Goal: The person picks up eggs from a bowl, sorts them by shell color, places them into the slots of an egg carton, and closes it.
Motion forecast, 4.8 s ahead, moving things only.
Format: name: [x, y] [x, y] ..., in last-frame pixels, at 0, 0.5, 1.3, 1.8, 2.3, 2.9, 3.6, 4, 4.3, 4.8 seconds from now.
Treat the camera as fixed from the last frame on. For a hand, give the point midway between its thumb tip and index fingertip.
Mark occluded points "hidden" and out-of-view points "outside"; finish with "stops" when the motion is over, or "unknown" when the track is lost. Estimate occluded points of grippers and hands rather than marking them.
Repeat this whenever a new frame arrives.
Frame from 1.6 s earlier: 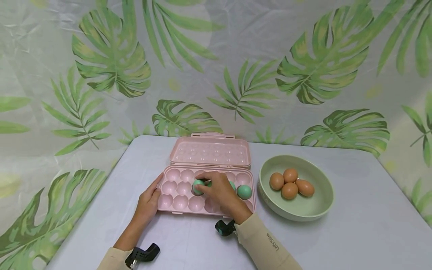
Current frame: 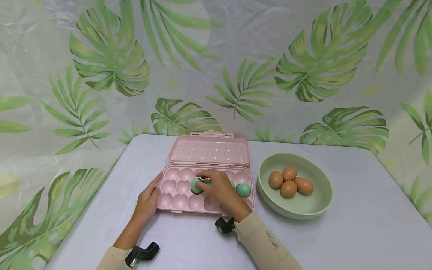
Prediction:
right hand: [199, 179] [202, 174] [212, 169] [220, 163] [231, 165] [249, 165] [267, 168] [274, 171] [279, 173] [285, 177]

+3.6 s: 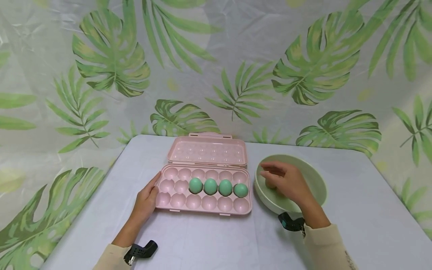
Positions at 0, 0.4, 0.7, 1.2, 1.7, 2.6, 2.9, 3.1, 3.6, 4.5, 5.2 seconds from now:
right hand: [263, 168] [271, 171] [275, 173] [281, 177] [283, 179] [282, 186] [281, 188] [280, 190] [280, 193] [280, 191] [281, 188]

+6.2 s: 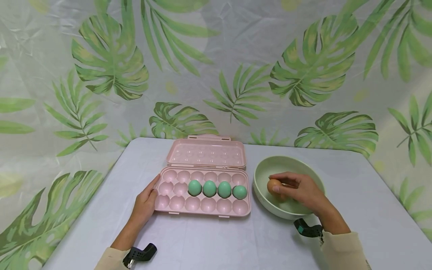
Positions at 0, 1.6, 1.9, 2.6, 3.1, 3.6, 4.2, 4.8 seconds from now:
brown egg: [274, 187] [255, 187] [253, 190] [245, 195] [241, 202] [239, 205] stops
right hand: [275, 182] [257, 183] [254, 185] [247, 191] [242, 198] [240, 201] stops

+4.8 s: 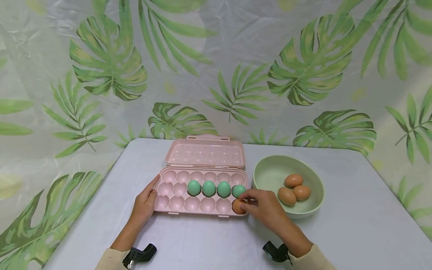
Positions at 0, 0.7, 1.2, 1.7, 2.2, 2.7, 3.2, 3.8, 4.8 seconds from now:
right hand: [242, 202] [250, 194] [255, 188] [267, 182] [279, 181] [285, 182] [287, 184] [287, 188] [282, 192]

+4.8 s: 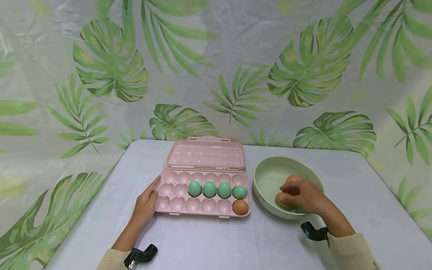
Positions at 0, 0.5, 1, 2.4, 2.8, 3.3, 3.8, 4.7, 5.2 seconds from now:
brown egg: [284, 200] [284, 200] [284, 200] [282, 197] [279, 195] [276, 191] [273, 188] [262, 184] [251, 182]
right hand: [283, 193] [282, 195] [281, 196] [279, 191] [278, 190] [275, 187] [274, 184] [263, 180] [252, 179]

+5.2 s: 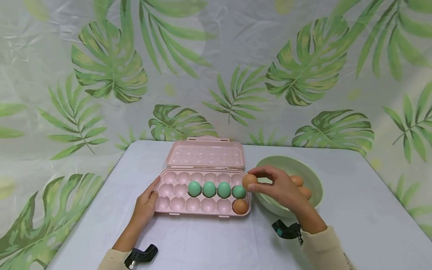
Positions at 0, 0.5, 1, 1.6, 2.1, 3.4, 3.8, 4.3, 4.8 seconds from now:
brown egg: [250, 182] [239, 182] [231, 184] [230, 188] [228, 190] [225, 198] [224, 200] stops
right hand: [252, 179] [241, 179] [233, 181] [231, 184] [229, 188] [226, 194] stops

